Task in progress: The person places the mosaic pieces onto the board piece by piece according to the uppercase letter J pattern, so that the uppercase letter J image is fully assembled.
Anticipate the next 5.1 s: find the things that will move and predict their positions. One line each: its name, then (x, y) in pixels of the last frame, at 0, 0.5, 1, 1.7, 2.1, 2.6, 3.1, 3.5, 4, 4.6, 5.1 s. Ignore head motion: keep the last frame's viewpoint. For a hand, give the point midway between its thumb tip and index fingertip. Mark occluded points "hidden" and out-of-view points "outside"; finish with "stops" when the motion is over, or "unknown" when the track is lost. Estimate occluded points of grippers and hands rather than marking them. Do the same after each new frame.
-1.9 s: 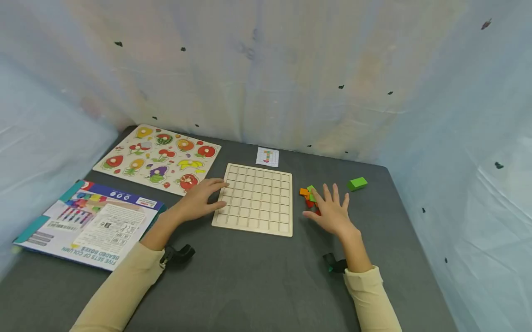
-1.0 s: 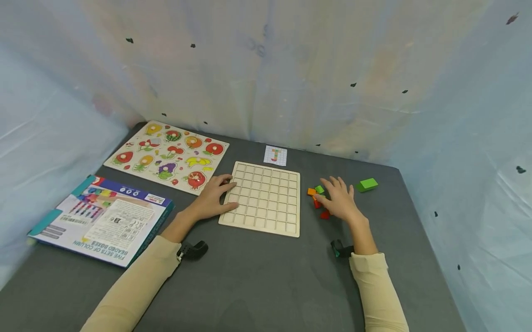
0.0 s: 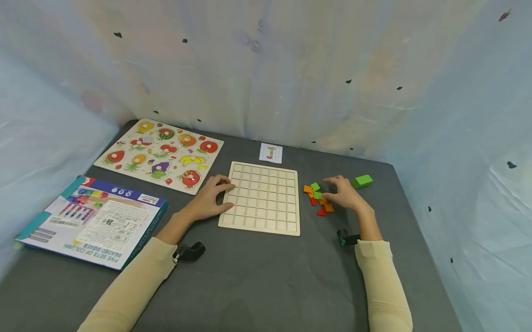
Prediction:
orange square tile: (308, 189) (308, 189) (307, 189) (306, 189) (301, 180) (265, 170) (255, 173) stops
right hand: (320, 188) (309, 191) (305, 190) (303, 190) (295, 179) (261, 170) (251, 174) (249, 173) (250, 175) (249, 177) (279, 178)

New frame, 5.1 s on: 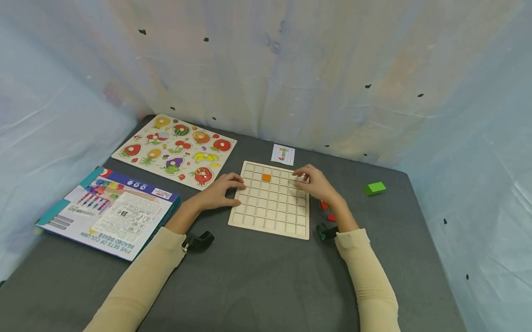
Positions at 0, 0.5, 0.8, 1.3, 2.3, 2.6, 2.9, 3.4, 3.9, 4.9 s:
orange square tile: (340, 213) (340, 213) (340, 214) (340, 212) (340, 207) (320, 192) (299, 181) (286, 180) stops
right hand: (291, 180) (324, 197) (330, 205) (336, 214) (333, 207) (314, 192) (295, 181) (282, 179) stops

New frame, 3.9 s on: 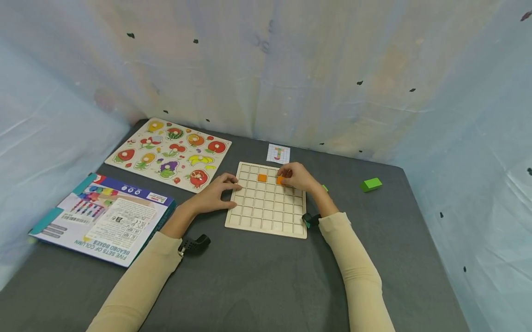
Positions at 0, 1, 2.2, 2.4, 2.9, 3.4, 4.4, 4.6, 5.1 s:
green square tile: hidden hidden (326, 199) (325, 198) (326, 198) (326, 198) (272, 178) stops
right hand: (276, 179) (276, 180) (321, 198) (321, 198) (321, 198) (320, 198) (269, 176) stops

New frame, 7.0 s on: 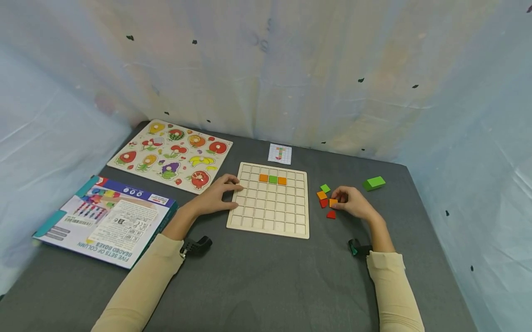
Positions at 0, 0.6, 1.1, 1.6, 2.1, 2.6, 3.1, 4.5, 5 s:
orange square tile: (333, 203) (294, 184) (274, 185) stops
green square tile: (325, 188) (325, 188) (325, 188) (325, 188) (325, 188) (325, 188) (325, 188) (273, 193) (271, 195)
right hand: (329, 203) (289, 184) (268, 183) (266, 185) (268, 187) (315, 183) (322, 188) (269, 191) (268, 194)

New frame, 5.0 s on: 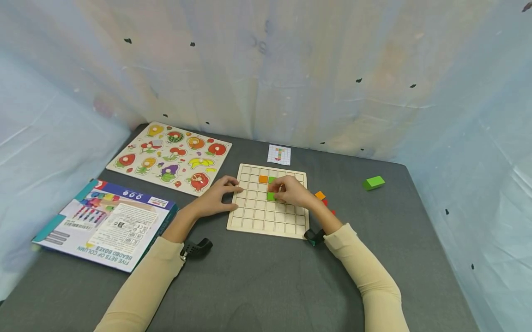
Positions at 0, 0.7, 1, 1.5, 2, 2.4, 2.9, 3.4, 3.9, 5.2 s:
orange square tile: (320, 196) (320, 196) (320, 196) (320, 195) (320, 195) (319, 195) (318, 195) (281, 199) (270, 205) (270, 206)
right hand: (267, 195) (267, 195) (272, 197) (313, 194) (317, 196) (315, 195) (313, 196) (277, 198) (264, 205) (271, 208)

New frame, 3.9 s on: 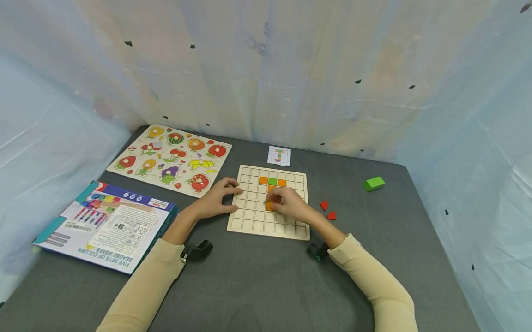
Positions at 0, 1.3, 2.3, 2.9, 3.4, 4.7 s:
red mosaic tile: (332, 217) (332, 217) (331, 216) (333, 217) (305, 206) (270, 217)
right hand: (264, 206) (271, 209) (328, 217) (330, 220) (298, 211) (266, 216)

